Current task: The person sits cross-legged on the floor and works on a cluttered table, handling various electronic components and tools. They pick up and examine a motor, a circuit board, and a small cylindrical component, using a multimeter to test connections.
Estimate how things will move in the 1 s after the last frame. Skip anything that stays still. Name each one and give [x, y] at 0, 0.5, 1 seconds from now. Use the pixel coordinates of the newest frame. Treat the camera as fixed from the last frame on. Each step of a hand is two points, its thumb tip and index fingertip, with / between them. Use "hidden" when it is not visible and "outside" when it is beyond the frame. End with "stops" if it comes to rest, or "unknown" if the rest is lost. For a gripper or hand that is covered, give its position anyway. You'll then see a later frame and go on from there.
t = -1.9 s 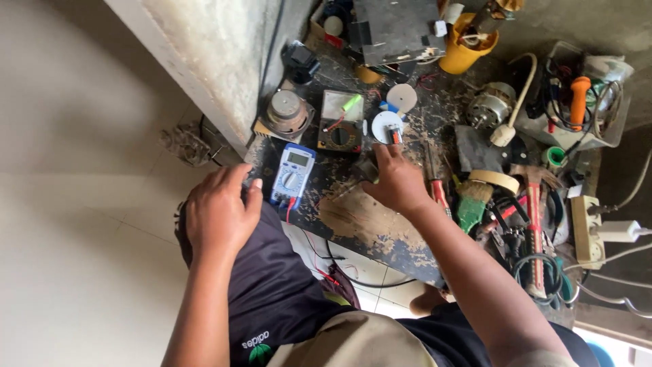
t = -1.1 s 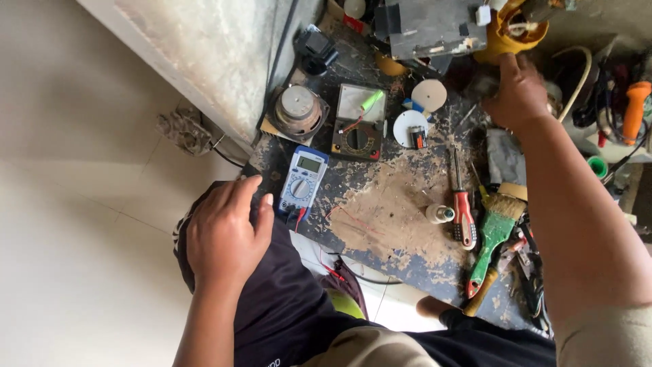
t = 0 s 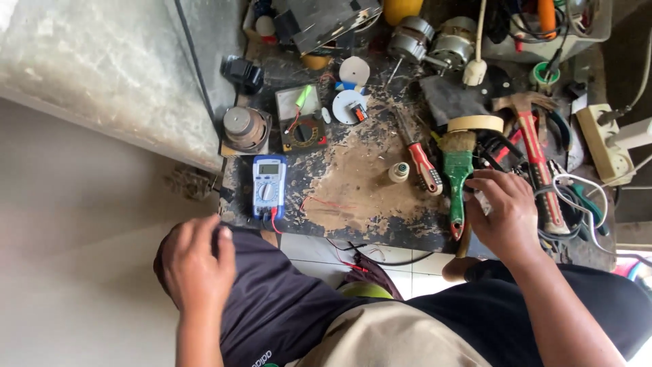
left hand: [223, 231]/[218, 218] [328, 328]/[332, 319] [352, 323]/[355, 308]
right hand: [471, 193]/[469, 184] [421, 322]/[416, 315] [428, 316]/[422, 311]

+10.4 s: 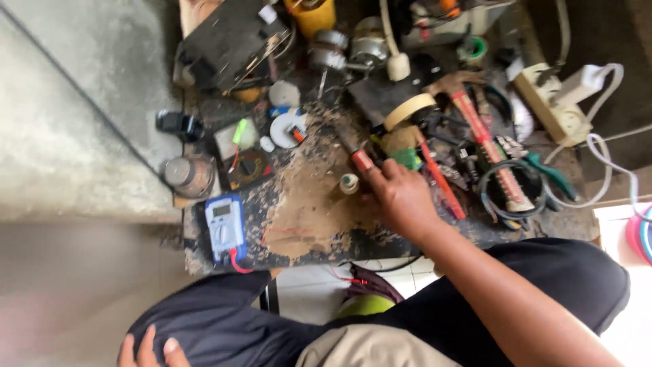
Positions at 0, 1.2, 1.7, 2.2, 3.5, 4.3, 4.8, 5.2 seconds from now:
red and white screwdriver: [364, 163] [447, 134] [422, 149] stops
green paintbrush: [404, 156] [404, 156] [397, 169] [393, 158] [307, 209] [276, 263] [309, 235] [368, 158]
white light bulb base: [349, 183] [349, 183] [349, 183] [349, 183] [163, 289] [162, 288] [159, 293] [157, 296]
left hand: [167, 341]/[151, 328] [187, 311]/[173, 297] [190, 313]/[172, 298] [309, 251]/[299, 228] [140, 305]/[133, 302] [137, 304]/[132, 296] [132, 310]/[129, 305] [131, 313]/[128, 308]
right hand: [367, 197]/[370, 168] [448, 171]/[461, 152] [413, 192]/[392, 189] [411, 159]/[416, 147] [317, 211]/[316, 206] [297, 266]/[282, 254] [337, 228]/[325, 231] [386, 153]/[377, 146]

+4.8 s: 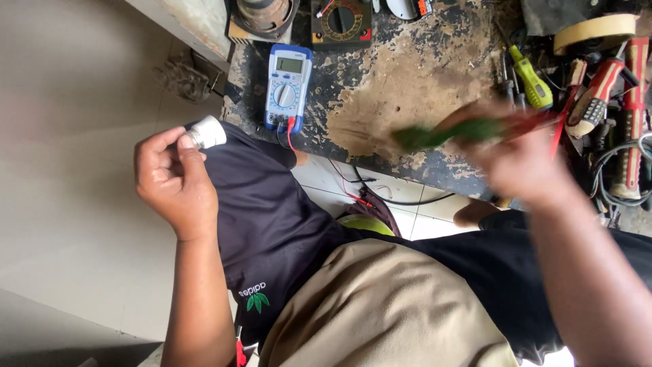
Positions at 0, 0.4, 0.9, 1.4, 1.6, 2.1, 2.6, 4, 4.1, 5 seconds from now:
green paintbrush: [448, 134] [556, 66] [570, 60] [433, 36] outside [409, 6] [396, 30] [366, 86] [388, 60] [483, 10]
white light bulb base: [205, 134] [201, 137] [208, 133] [217, 131] [216, 130] [221, 129] [226, 130] [224, 132] [224, 133] [225, 137]
left hand: [181, 139]/[178, 132] [178, 143]/[175, 136] [183, 137]/[181, 130] [193, 136]/[190, 128] [189, 134]/[187, 127] [189, 130]/[186, 123] [190, 131]/[189, 124] [179, 132]/[179, 125] [176, 134]/[176, 129] [176, 135]/[176, 130]
right hand: [460, 141]/[444, 137] [558, 73]/[554, 58] [577, 69]/[570, 52] [439, 39]/[430, 25] [452, 9]/outside [415, 34]/[401, 18] [400, 57]/[387, 41] [363, 89]/[362, 68] [393, 57]/[391, 39] [482, 12]/outside

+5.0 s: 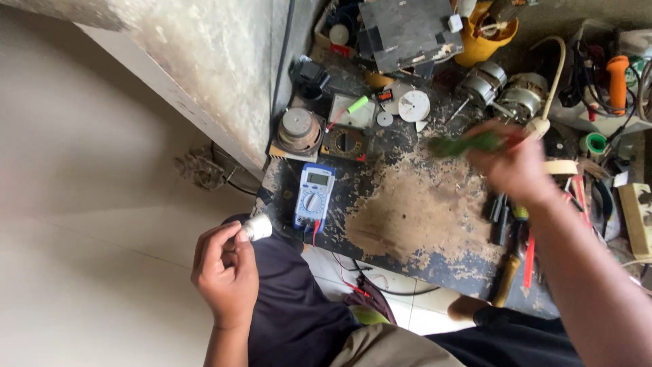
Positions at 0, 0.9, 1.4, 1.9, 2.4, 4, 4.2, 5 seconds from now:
green paintbrush: [464, 145] [527, 152] [507, 151] [516, 179] [553, 195] [566, 205] stops
white light bulb base: [256, 228] [258, 226] [261, 225] [259, 226] [299, 223] [581, 237] stops
left hand: [237, 233]/[238, 229] [241, 230]/[242, 224] [244, 229]/[245, 223] [245, 230]/[245, 223] [292, 229]/[288, 219] [405, 251]/[400, 232] [338, 251]/[332, 234] [372, 248]/[372, 231]
right hand: [468, 153]/[464, 139] [527, 151]/[523, 148] [504, 158]/[507, 142] [531, 209]/[516, 185] [551, 251]/[557, 209] [574, 327]/[578, 317] [570, 327]/[573, 322] outside

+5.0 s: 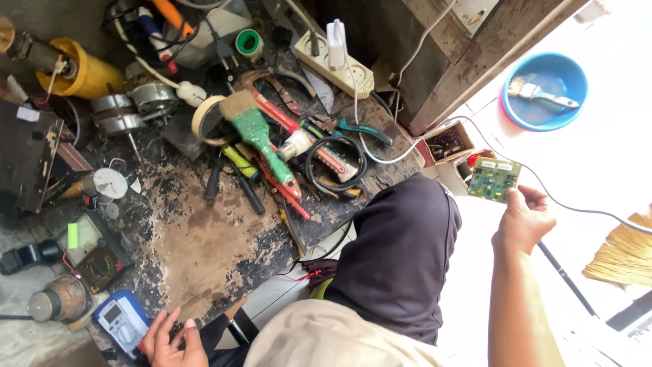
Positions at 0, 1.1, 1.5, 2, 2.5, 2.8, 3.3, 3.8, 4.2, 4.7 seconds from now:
green circuit board: [494, 179] [439, 104] [504, 254] [282, 254] [289, 227] [270, 241] [263, 243] [264, 245] [258, 252] [262, 238]
left hand: [190, 320]/[175, 312] [195, 335]/[188, 323] [210, 311]/[208, 298] [262, 271]/[264, 263] [273, 241]/[274, 233] [255, 255]/[254, 248] [248, 255]/[248, 249] [249, 259]/[246, 251] [244, 265]/[240, 258] [247, 252]/[249, 250]
right hand: [513, 190]/[520, 188] [474, 107]/[474, 95] [532, 253]/[525, 231] [359, 273]/[355, 245] [463, 165]/[452, 155] [440, 157]/[437, 154] [439, 159]/[432, 156] [438, 163]/[431, 162] [439, 154]/[443, 144] [481, 163]/[482, 162]

